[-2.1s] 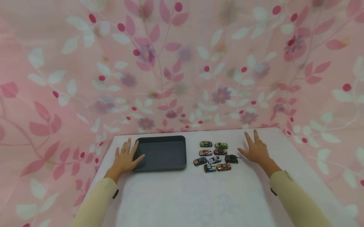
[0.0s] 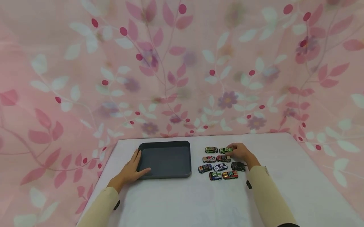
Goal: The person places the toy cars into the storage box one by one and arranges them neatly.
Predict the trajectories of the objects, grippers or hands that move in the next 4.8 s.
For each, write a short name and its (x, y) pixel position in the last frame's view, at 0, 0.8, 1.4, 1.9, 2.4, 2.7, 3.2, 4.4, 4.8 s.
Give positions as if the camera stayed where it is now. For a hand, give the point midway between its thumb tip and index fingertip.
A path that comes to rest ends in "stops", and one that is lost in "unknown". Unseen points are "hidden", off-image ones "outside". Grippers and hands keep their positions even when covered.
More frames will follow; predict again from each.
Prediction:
bright green toy car: (226, 150) (229, 142) (201, 135) (172, 145) (157, 158) (150, 164) (147, 167) stops
right hand: (225, 152) (229, 145) (199, 138) (171, 147) (156, 160) (149, 167) (147, 170) (146, 168) (147, 159)

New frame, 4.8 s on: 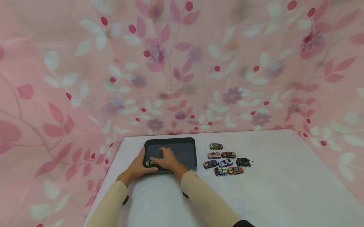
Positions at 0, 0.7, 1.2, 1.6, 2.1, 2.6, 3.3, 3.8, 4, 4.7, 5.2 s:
right hand: (153, 155) (165, 142) (181, 137) unknown

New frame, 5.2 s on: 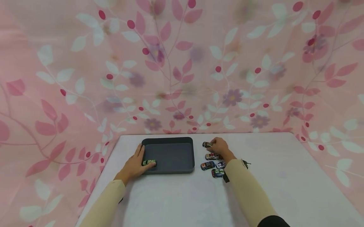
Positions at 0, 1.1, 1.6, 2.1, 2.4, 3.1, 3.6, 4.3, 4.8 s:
olive green and black toy car: (208, 144) (204, 138) (196, 134) (178, 138) (169, 144) (154, 154) (152, 155) stops
right hand: (208, 147) (204, 140) (195, 137) (177, 140) (168, 146) (153, 155) stops

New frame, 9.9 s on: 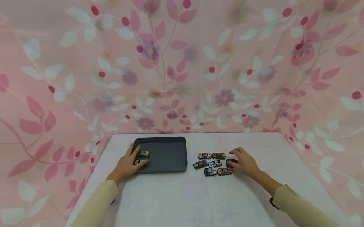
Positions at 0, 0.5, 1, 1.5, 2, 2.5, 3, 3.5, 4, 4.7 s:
dark green toy tank: (232, 163) (237, 161) (240, 159) (238, 154) (234, 151) (232, 149) (224, 139) (196, 134) (175, 138) (165, 143)
right hand: (228, 159) (233, 164) (237, 158) (236, 156) (233, 153) (231, 152) (223, 140) (194, 135) (172, 139) (163, 144)

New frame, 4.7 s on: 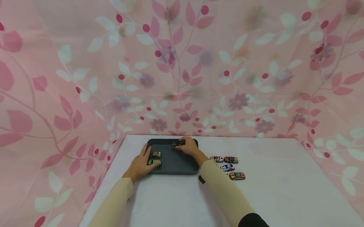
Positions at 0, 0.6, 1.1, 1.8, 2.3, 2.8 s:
dark green toy tank: (178, 144) (166, 146) (162, 147) (159, 147) (158, 147) hidden
right hand: (176, 145) (164, 147) (160, 147) stops

